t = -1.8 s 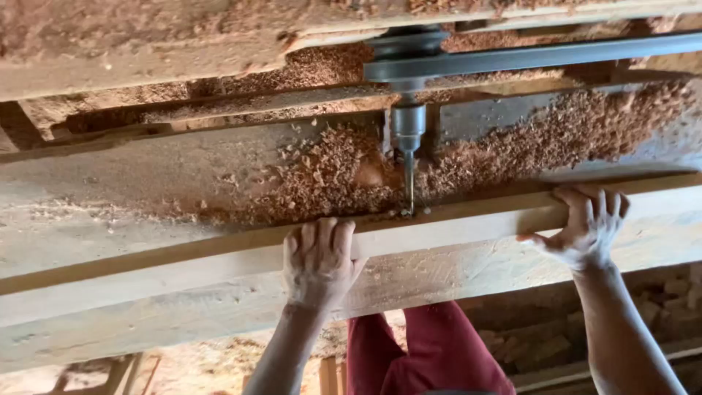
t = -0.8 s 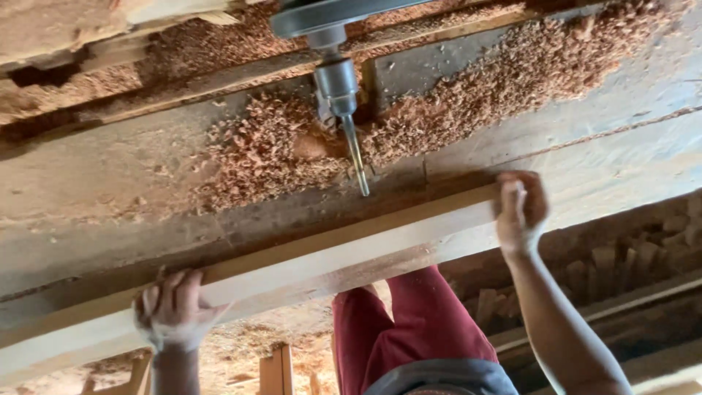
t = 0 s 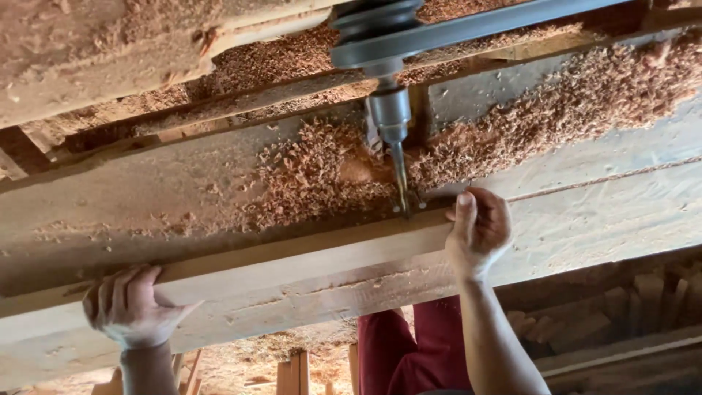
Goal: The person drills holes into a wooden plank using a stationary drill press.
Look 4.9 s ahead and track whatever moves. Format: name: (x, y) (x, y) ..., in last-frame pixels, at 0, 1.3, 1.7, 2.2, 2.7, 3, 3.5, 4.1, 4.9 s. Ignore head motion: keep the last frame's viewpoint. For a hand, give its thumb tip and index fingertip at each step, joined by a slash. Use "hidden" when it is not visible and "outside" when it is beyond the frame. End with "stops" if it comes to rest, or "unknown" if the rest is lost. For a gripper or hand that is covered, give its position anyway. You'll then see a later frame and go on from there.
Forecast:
long pale wooden plank: (230, 274) (207, 270) (205, 267) (198, 262) (182, 261) (184, 261) (189, 262) (199, 261) (211, 256)
left hand: (207, 288)/(154, 275) (217, 278)/(169, 269) (222, 278)/(170, 267) (211, 278)/(162, 262) (211, 272)/(161, 259) (214, 263)/(162, 249) (205, 250)/(151, 243) (203, 273)/(151, 255) (201, 274)/(148, 257)
right hand: (468, 195)/(468, 191) (475, 178)/(471, 180) (481, 178)/(480, 177) (486, 175)/(486, 172) (484, 160)/(480, 157) (454, 161)/(455, 155) (453, 158)/(448, 152) (461, 201)/(461, 199) (460, 188)/(462, 184)

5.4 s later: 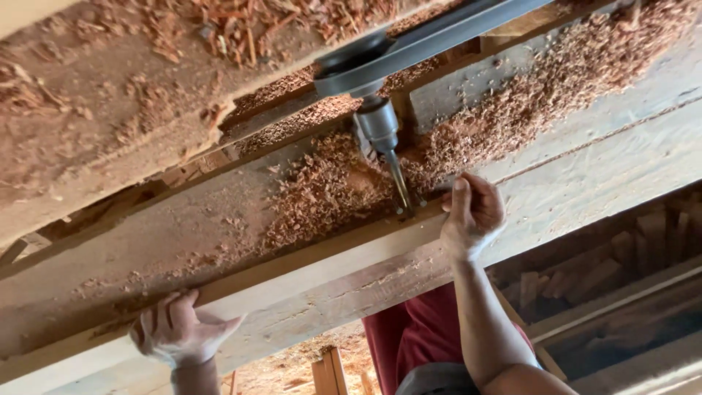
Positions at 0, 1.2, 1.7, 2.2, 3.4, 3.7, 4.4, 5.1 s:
long pale wooden plank: (236, 294) (235, 293) (235, 289) (238, 291) (243, 292) (245, 290) (254, 283) (241, 296)
left hand: (239, 306)/(193, 301) (239, 303)/(191, 300) (244, 284)/(188, 288) (243, 284)/(191, 292) (250, 297)/(199, 298) (246, 297)/(196, 296) (243, 289)/(193, 286) (250, 291)/(194, 291)
right hand: (463, 181)/(465, 177) (482, 172)/(488, 162) (453, 165)/(449, 159) (454, 188)/(454, 185) (470, 169)/(469, 164) (454, 163)/(452, 155) (478, 175)/(476, 168) (468, 176)/(470, 172)

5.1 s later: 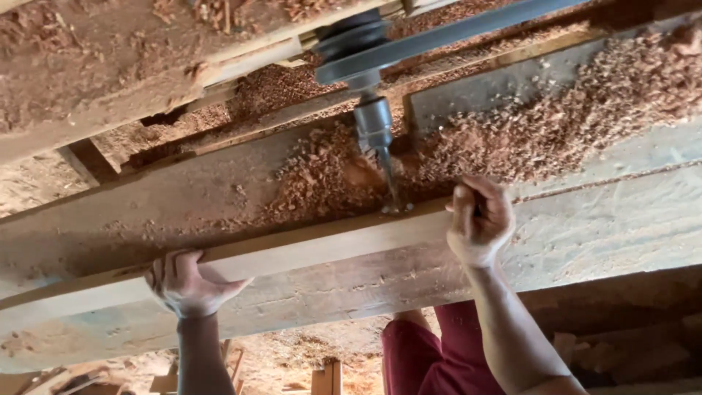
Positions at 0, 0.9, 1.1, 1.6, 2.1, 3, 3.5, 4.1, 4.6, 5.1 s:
long pale wooden plank: (230, 261) (246, 271) (256, 272) (262, 271) (253, 269) (240, 260) (228, 259) (241, 244) (232, 242) (228, 252)
left hand: (248, 265)/(200, 254) (321, 278)/(281, 255) (427, 273)/(397, 251) (341, 270)/(321, 246) (330, 268)/(297, 246) (326, 255)/(288, 238) (320, 251)/(285, 234) (320, 251)/(287, 228) (319, 230)/(282, 219) (327, 233)/(287, 230)
right hand: (465, 186)/(466, 180) (464, 218)/(467, 211) (461, 224)/(465, 218) (473, 220)/(475, 209) (464, 206)/(474, 192) (468, 200)/(466, 194) (470, 195)/(473, 185) (476, 189)/(475, 175) (457, 174)/(451, 162) (450, 184)/(446, 181)

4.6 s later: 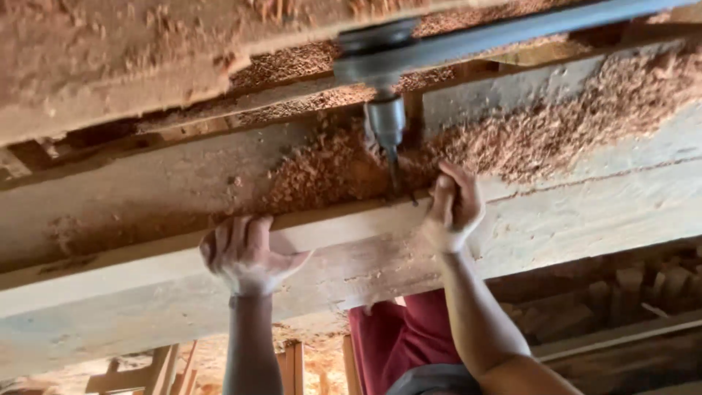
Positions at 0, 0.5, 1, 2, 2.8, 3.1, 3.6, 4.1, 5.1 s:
long pale wooden plank: (214, 256) (209, 267) (223, 263) (225, 263) (215, 267) (218, 266) (215, 256) (209, 265) (233, 251)
left hand: (311, 238)/(267, 227) (315, 239)/(272, 238) (326, 254)/(283, 241) (322, 247)/(288, 237) (318, 239)/(279, 238) (319, 230)/(277, 226) (323, 243)/(279, 229) (314, 241)/(273, 236) (315, 249)/(273, 233)
right hand: (449, 178)/(443, 167) (442, 189)/(439, 185) (452, 198)/(455, 192) (459, 204)/(461, 200) (464, 164)/(464, 158) (455, 175)/(454, 171) (454, 189)/(458, 186) (454, 179)/(458, 170) (451, 203)/(455, 198)

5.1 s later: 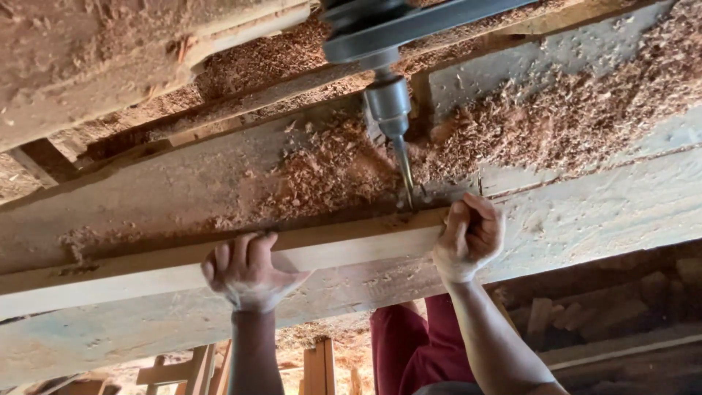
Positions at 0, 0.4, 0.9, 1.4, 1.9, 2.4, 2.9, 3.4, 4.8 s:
long pale wooden plank: (219, 263) (217, 266) (202, 273) (190, 276) (190, 273) (188, 277) (202, 264) (206, 264) (195, 271)
left hand: (311, 256)/(269, 239) (309, 263)/(267, 244) (308, 263)/(266, 245) (300, 264)/(261, 247) (305, 242)/(259, 237) (306, 225)/(254, 233) (312, 249)/(265, 239) stops
right hand: (463, 204)/(467, 198) (462, 195)/(466, 190) (465, 192)/(471, 186) (465, 183)/(475, 170) (458, 172)/(457, 161) (445, 155)/(442, 149) (455, 190)/(455, 183) (457, 184)/(460, 176) (458, 179)/(462, 174)

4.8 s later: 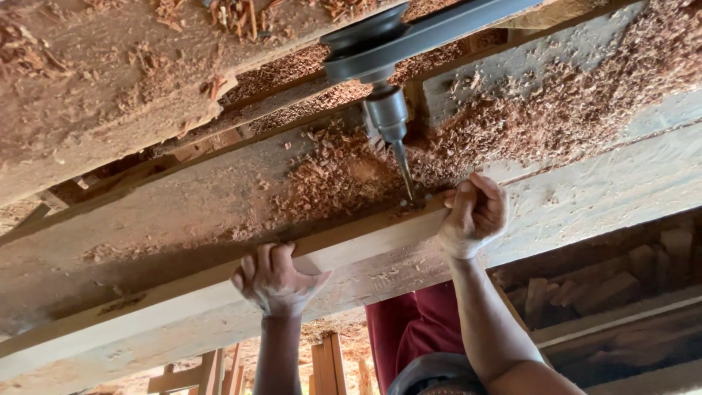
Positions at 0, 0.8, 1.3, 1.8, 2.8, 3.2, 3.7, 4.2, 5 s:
long pale wooden plank: (228, 284) (226, 281) (226, 278) (225, 278) (230, 281) (234, 280) (240, 274) (235, 288) (247, 288)
right hand: (470, 182)/(474, 178) (472, 179)/(477, 175) (474, 183)/(481, 178) (476, 181)/(482, 175) (466, 168)/(467, 160) (468, 192)/(468, 189) (474, 189)/(478, 184) (474, 170)/(475, 165) (477, 174)/(475, 166)

